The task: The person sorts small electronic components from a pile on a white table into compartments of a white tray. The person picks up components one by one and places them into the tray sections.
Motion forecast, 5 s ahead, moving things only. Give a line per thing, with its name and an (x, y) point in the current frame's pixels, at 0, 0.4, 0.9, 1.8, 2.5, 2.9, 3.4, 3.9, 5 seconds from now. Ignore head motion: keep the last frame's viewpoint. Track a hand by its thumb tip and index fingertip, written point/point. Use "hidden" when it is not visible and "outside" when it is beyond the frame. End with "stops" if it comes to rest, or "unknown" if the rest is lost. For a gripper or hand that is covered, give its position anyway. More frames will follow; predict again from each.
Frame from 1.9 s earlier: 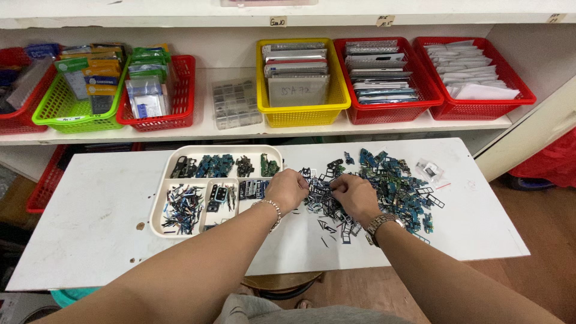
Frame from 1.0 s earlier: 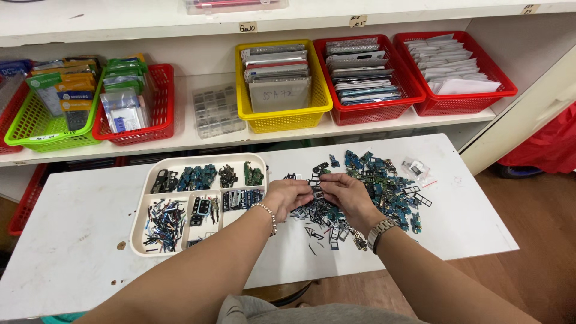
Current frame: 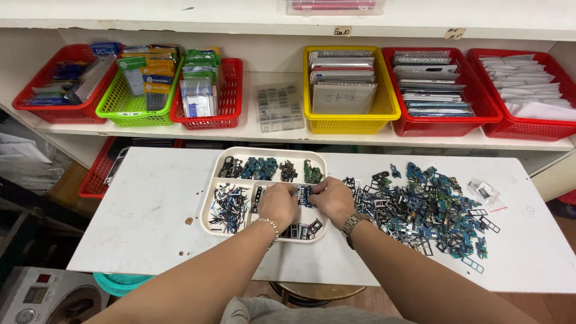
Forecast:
small dark circuit piece: hidden hidden hidden hidden (422, 205) (414, 201) (400, 186) (319, 173) hidden
left hand: (293, 198)/(294, 191) (291, 201)/(292, 188) (287, 200)/(292, 192) (381, 203)/(381, 197) (410, 213)/(409, 204) (407, 205)/(406, 201) (392, 191)/(392, 190) (297, 172)/(297, 174) (296, 170)/(300, 167)
right hand: (311, 199)/(316, 193) (307, 201)/(314, 193) (305, 209)/(309, 195) (394, 210)/(400, 205) (427, 214)/(433, 207) (423, 204)/(423, 206) (404, 187)/(401, 181) (320, 179)/(325, 175) (301, 171)/(302, 169)

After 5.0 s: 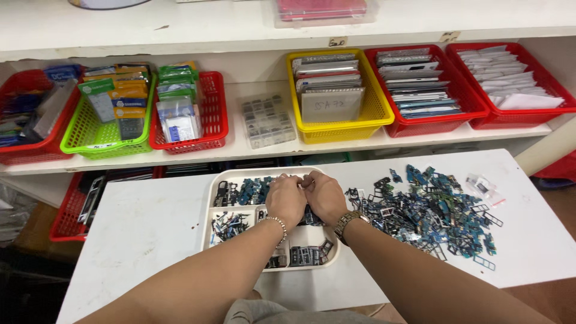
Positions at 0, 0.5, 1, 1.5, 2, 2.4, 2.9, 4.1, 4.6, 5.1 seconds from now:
black camera lens frame: hidden hidden (384, 181) (382, 175) (373, 178) (338, 193) (279, 217) hidden hidden hidden
left hand: (298, 186)/(301, 181) (368, 187)/(366, 183) (368, 184)/(369, 189) (370, 172)/(368, 170) (361, 178)/(356, 173) (331, 201)/(328, 196) (270, 238)/(274, 241) (343, 215)/(346, 222) (377, 216)/(374, 209) (381, 208)/(379, 200)
right hand: (304, 187)/(305, 183) (391, 185)/(395, 180) (387, 180)/(391, 178) (397, 179)/(395, 175) (391, 180)/(383, 174) (350, 187)/(343, 183) (284, 211)/(282, 206) (344, 207)/(344, 206) (409, 226)/(416, 204) (422, 210)/(421, 200)

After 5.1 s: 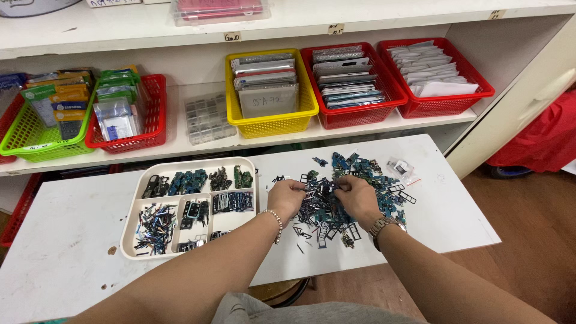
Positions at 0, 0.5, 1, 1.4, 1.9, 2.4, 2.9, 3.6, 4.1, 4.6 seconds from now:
small blue circuit board: (337, 186) (327, 185) (327, 187) (324, 185) (293, 188) (229, 182) (189, 179) hidden hidden hidden
left hand: (303, 193)/(304, 187) (322, 190)/(321, 188) (317, 184)/(318, 187) (300, 193)/(300, 194) (288, 189)/(290, 187) (202, 187)/(203, 187) (180, 186)/(174, 180) (196, 173)/(193, 171) (274, 185)/(273, 182) (310, 206)/(306, 194)
right hand: (337, 193)/(339, 185) (335, 185)/(331, 182) (336, 184)/(335, 188) (329, 189)/(328, 185) (296, 189)/(296, 188) (232, 184)/(235, 180) (196, 176)/(200, 172) (202, 175)/(205, 172) (300, 187)/(301, 184) (323, 202)/(320, 180)

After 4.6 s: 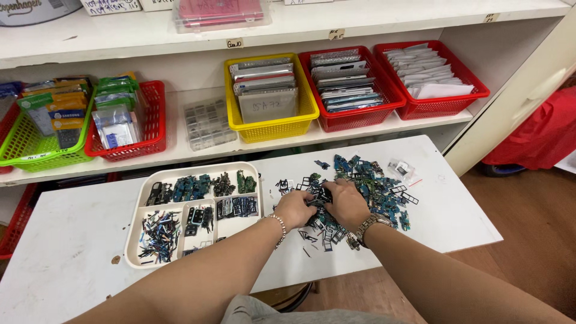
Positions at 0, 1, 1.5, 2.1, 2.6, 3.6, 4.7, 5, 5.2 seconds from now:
black SIM card tray: hidden hidden (313, 197) (312, 184) (306, 191) (309, 185) (303, 179) (281, 189) (256, 197)
left hand: (314, 211)/(310, 199) (311, 200)/(310, 195) (306, 201)/(305, 201) (312, 187)/(311, 186) (298, 194)/(300, 192) (303, 187)/(304, 183) (301, 189)/(300, 184) (271, 192)/(271, 194) (235, 198)/(236, 200)
right hand: (328, 207)/(325, 184) (331, 196)/(329, 191) (326, 203)/(322, 196) (316, 187)/(317, 184) (318, 192)/(317, 190) (315, 187)/(312, 180) (311, 187)/(308, 184) (284, 192)/(285, 192) (262, 202)/(265, 193)

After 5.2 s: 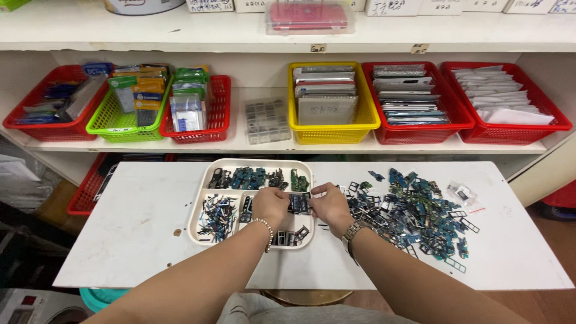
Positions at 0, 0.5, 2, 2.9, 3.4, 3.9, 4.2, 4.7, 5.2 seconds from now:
black SIM card tray: (306, 198) (286, 197) hidden hidden hidden hidden hidden hidden hidden
silver SIM card tray: hidden hidden hidden hidden (388, 211) (386, 202) (374, 200) (361, 192) (361, 193)
left hand: (286, 196)/(286, 198) (277, 206)/(283, 196) (378, 217)/(382, 211) (375, 205)/(372, 201) (378, 206)/(381, 208) (384, 198)/(383, 199) (372, 189)/(367, 197) (352, 187)/(353, 186) (354, 190)/(354, 189)
right hand: (311, 204)/(315, 195) (292, 202)/(296, 193) (391, 224)/(406, 216) (393, 212)/(394, 213) (400, 212)/(400, 215) (398, 201)/(392, 205) (384, 203)/(383, 202) (369, 193)/(373, 190) (369, 198)/(371, 196)

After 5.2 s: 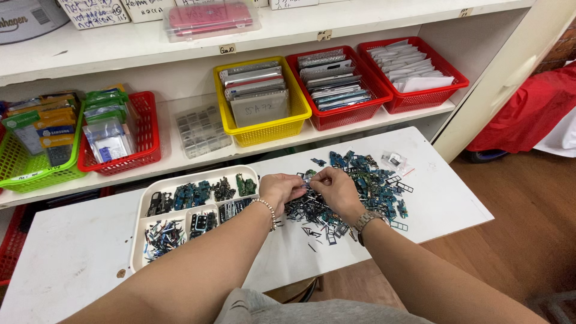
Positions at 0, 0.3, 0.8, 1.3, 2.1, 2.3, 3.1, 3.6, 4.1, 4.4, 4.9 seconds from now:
silver SIM card tray: (307, 183) (299, 182) (248, 176) (242, 173) (297, 182) hidden hidden hidden hidden hidden hidden
small shiny metal plate: hidden hidden hidden hidden hidden hidden hidden (343, 196) (330, 178) (320, 176) (319, 184)
left hand: (300, 181)/(301, 180) (291, 183)/(291, 181) (239, 181)/(242, 179) (235, 176)/(236, 176) (294, 179)/(296, 179) (313, 182)/(314, 180) (320, 186)/(316, 182) (327, 192)/(317, 186) (324, 183)/(322, 179) (308, 174)/(309, 177) (312, 183)/(314, 186)
right hand: (313, 186)/(316, 183) (314, 174)/(312, 179) (270, 174)/(272, 172) (254, 178)/(257, 178) (300, 187)/(302, 187) (335, 183)/(338, 183) (345, 192)/(346, 191) (346, 193)/(346, 192) (337, 171)/(334, 183) (328, 177)/(327, 183) (326, 183)/(326, 194)

